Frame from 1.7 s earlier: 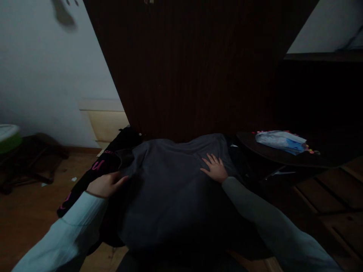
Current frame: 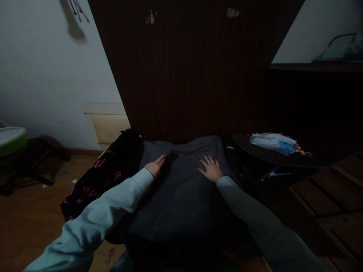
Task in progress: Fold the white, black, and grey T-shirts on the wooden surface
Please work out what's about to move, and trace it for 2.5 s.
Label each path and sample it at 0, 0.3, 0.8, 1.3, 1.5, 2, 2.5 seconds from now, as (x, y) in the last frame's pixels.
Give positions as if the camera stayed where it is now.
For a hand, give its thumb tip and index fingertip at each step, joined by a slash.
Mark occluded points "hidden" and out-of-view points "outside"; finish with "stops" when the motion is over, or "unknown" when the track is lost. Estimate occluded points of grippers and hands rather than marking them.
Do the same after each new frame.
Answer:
left hand: (157, 169)/(164, 159) (164, 181)/(170, 168) (157, 154)/(153, 148) (152, 153)/(151, 147) (154, 156)/(153, 148) (157, 157)/(154, 151) (158, 157)/(155, 151)

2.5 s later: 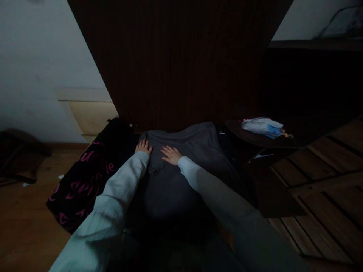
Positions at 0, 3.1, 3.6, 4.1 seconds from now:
grey T-shirt with black lettering: (177, 180) (182, 167) (183, 163) (181, 161)
left hand: (151, 148)/(148, 141) (140, 157)/(135, 154) (128, 144)/(123, 145) (128, 161)/(123, 158)
right hand: (162, 160)/(161, 152) (228, 156)/(231, 162) (236, 139)/(239, 145) (237, 152)/(238, 152)

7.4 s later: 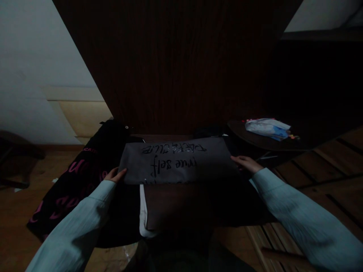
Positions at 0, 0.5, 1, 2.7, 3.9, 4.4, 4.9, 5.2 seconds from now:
grey T-shirt with black lettering: (179, 161) (179, 160) (179, 162) (175, 167) (229, 168) (231, 159) (221, 162) (224, 161)
right hand: (228, 158)/(233, 163) (222, 160)/(224, 159) (227, 156)/(229, 150) (247, 133)/(244, 130) (276, 104)/(276, 96) (228, 96)/(229, 85) (210, 141)/(210, 135) (214, 139)/(214, 134)

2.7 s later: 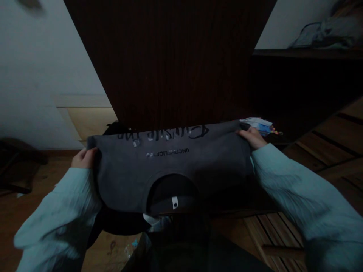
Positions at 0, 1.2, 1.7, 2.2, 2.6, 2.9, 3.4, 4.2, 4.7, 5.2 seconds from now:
grey T-shirt with black lettering: (173, 162) (222, 165) (223, 157) (215, 162) (218, 161) (215, 161) (222, 168) (219, 162) (231, 158) (232, 158)
right hand: (232, 132)/(230, 131) (253, 108)/(253, 103) (215, 104)/(216, 95) (204, 144)/(204, 138) (208, 141)/(208, 137) (209, 139)/(211, 138) (212, 144)/(214, 141) (204, 126)/(206, 127) (208, 165)/(211, 151) (212, 159)/(212, 152)

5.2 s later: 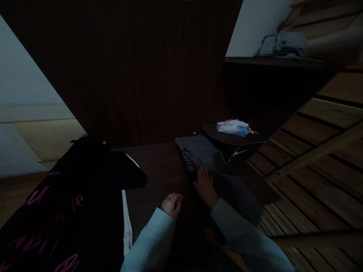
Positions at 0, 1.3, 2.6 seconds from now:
left hand: (180, 199)/(184, 200) (179, 191)/(184, 192) (141, 209)/(145, 207)
right hand: (198, 181)/(196, 173) (199, 199)/(202, 184) (190, 202)/(188, 196)

